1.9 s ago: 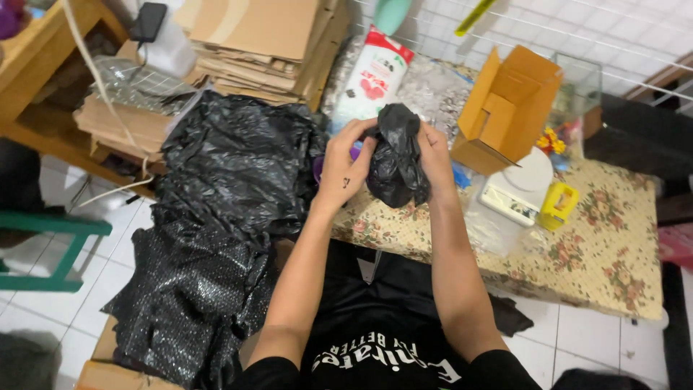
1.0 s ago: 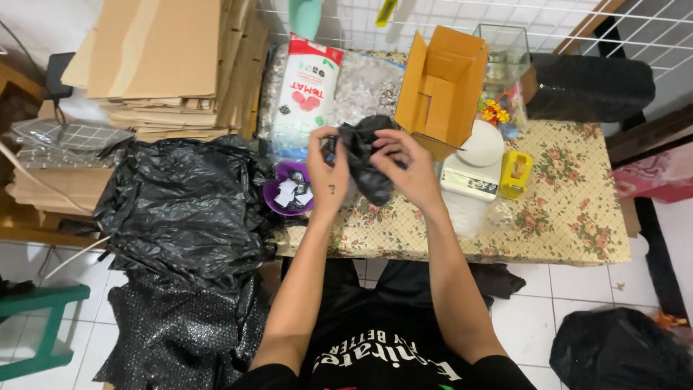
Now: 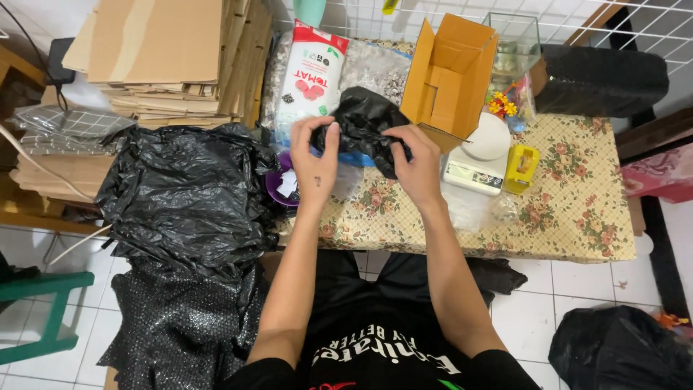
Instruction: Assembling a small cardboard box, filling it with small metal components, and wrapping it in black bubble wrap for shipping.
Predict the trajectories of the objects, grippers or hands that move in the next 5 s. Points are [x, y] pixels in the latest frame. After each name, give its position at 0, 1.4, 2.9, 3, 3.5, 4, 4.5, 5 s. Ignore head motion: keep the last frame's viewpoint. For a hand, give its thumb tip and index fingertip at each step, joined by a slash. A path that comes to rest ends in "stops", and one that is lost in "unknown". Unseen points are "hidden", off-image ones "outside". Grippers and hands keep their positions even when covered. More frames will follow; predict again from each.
small black plastic bag: [364, 127] [347, 129] [356, 187] [356, 186] [350, 172] [355, 166] [362, 125] [364, 119]
clear packet of small components: hidden [376, 81] [376, 81] [376, 81] [366, 90] [371, 97] [367, 99] [350, 125]
left hand: [337, 125]/[333, 121] [340, 131]/[329, 95] [326, 149]/[340, 156] [324, 151]/[335, 154] [307, 142]/[319, 148] [326, 143]/[322, 129] [342, 118]/[339, 102] [319, 116]/[333, 96]
right hand: [395, 140]/[382, 133] [364, 120]/[354, 95] [352, 116]/[340, 90] [350, 120]/[342, 89] [357, 118]/[364, 100] [375, 93]/[381, 68] [371, 110]/[379, 92] [350, 135]/[346, 122]

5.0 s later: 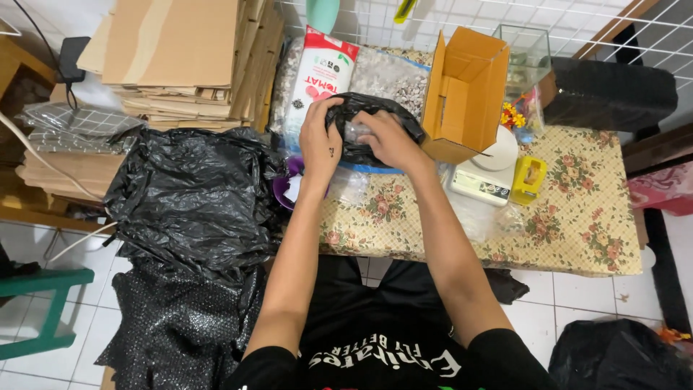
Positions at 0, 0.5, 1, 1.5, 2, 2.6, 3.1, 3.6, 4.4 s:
small black plastic bag: [374, 125] [380, 122] [371, 122] [403, 122] [394, 122] [397, 99] [389, 103] [461, 96] [449, 101]
clear packet of small components: [358, 130] [368, 133] [381, 130] [383, 139] hidden hidden hidden hidden hidden
left hand: [329, 120]/[343, 101] [354, 130]/[362, 117] [378, 145]/[379, 135] [370, 143]/[381, 134] [338, 94]/[307, 54] [359, 107]/[364, 101] [370, 108]/[362, 88] [405, 101]/[386, 61] [433, 134]/[426, 131]
right hand: [359, 140]/[355, 127] [378, 140]/[374, 132] [389, 152]/[395, 135] [453, 111]/[451, 101] [445, 117]/[476, 83] [448, 68]/[494, 26] [378, 148]/[387, 110] [452, 126]/[456, 120] [506, 127]/[510, 116]

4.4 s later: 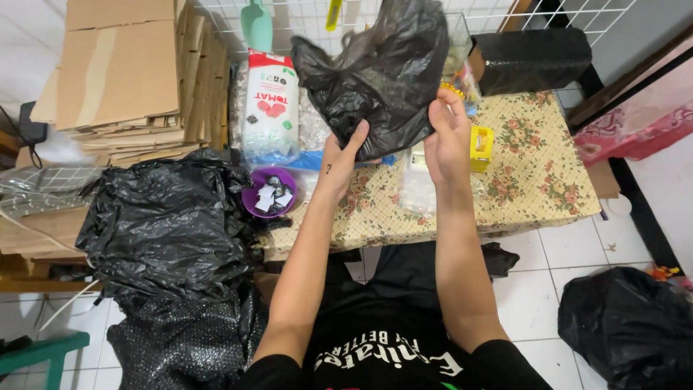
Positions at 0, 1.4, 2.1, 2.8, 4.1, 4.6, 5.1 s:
small black plastic bag: [379, 87] [342, 98] [380, 68] [352, 103] [374, 145] [363, 150] [365, 148]
left hand: [370, 118]/[369, 119] [280, 66]/[297, 55] [350, 101]/[346, 84] [353, 97]/[351, 94] [357, 172]/[353, 113] [360, 146]/[357, 133] [357, 131]/[351, 132]
right hand: [432, 99]/[435, 90] [375, 135]/[379, 109] [396, 118]/[412, 93] [358, 145]/[357, 119] [377, 141]/[378, 122] [364, 147]/[371, 128] [376, 144]/[379, 126]

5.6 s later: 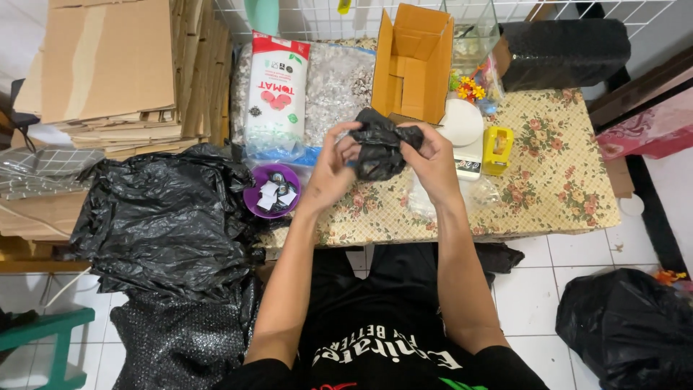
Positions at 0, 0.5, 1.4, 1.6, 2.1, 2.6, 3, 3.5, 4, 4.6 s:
small black plastic bag: [382, 146] [374, 164] [371, 162] [375, 157] [391, 147] [427, 130] [473, 113] [396, 109] [384, 137] [361, 120]
small brown cardboard box: [414, 67] [414, 67] [414, 67] [414, 67] [414, 67] [414, 67] [411, 71] [365, 108] [387, 120] [365, 107]
left hand: [370, 170]/[361, 122] [358, 145]/[366, 154] [357, 148]/[372, 151] [380, 177]/[375, 144] [380, 162]/[370, 135] [405, 159]/[410, 133] [382, 76]/[390, 61] [371, 150]/[356, 123] [363, 149]/[352, 128] [356, 146]/[354, 139]
right hand: [400, 142]/[399, 125] [378, 194]/[377, 153] [384, 145]/[377, 146] [387, 152]/[383, 142] [393, 151]/[413, 129] [428, 123]/[439, 108] [474, 111]/[496, 97] [379, 118]/[399, 81] [386, 144]/[382, 122] [386, 141]/[370, 122]

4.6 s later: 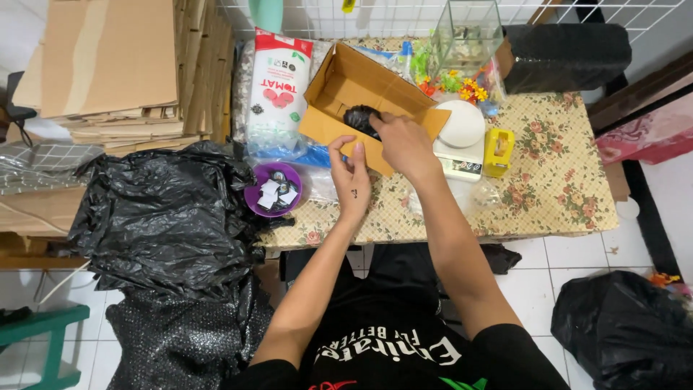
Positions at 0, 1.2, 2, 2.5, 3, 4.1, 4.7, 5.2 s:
small brown cardboard box: [368, 106] [373, 93] [373, 93] [373, 93] [377, 91] [382, 113] [359, 116] [353, 116]
small round sticker: hidden [272, 193] [286, 156] [330, 140] [407, 121] [383, 126] [366, 137] [366, 137]
left hand: [358, 145]/[356, 139] [241, 168]/[254, 155] [274, 152]/[279, 146] [338, 140]/[326, 120] [344, 122]/[355, 100] [359, 152]/[365, 147] [347, 153]/[350, 148] [335, 147]/[329, 119]
right hand: [388, 140]/[372, 121] [287, 195]/[282, 191] [304, 161]/[298, 159] [347, 142]/[352, 109] [415, 122]/[412, 119] [388, 126]/[380, 127] [413, 160]/[420, 103] [378, 144]/[410, 107]

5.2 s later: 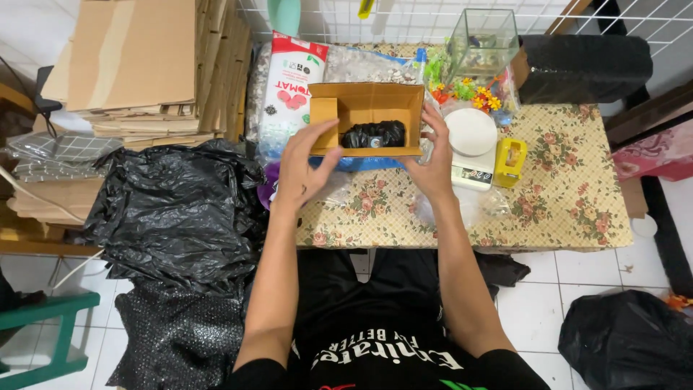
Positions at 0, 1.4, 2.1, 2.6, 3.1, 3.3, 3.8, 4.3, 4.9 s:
left hand: [347, 149]/[342, 122] [335, 116]/[344, 88] [369, 137]/[362, 118] [381, 143]/[378, 116] [381, 139]/[385, 116] [401, 155]/[415, 141] [497, 169]/[514, 156] [521, 166]/[526, 153] [522, 163]/[531, 151]
right hand: [390, 148]/[424, 113] [385, 129]/[423, 71] [392, 115]/[404, 110] [393, 120]/[400, 95] [429, 131]/[440, 108] [461, 136]/[463, 124] [509, 163]/[515, 168] [520, 170]/[519, 170] [515, 182]/[513, 183]

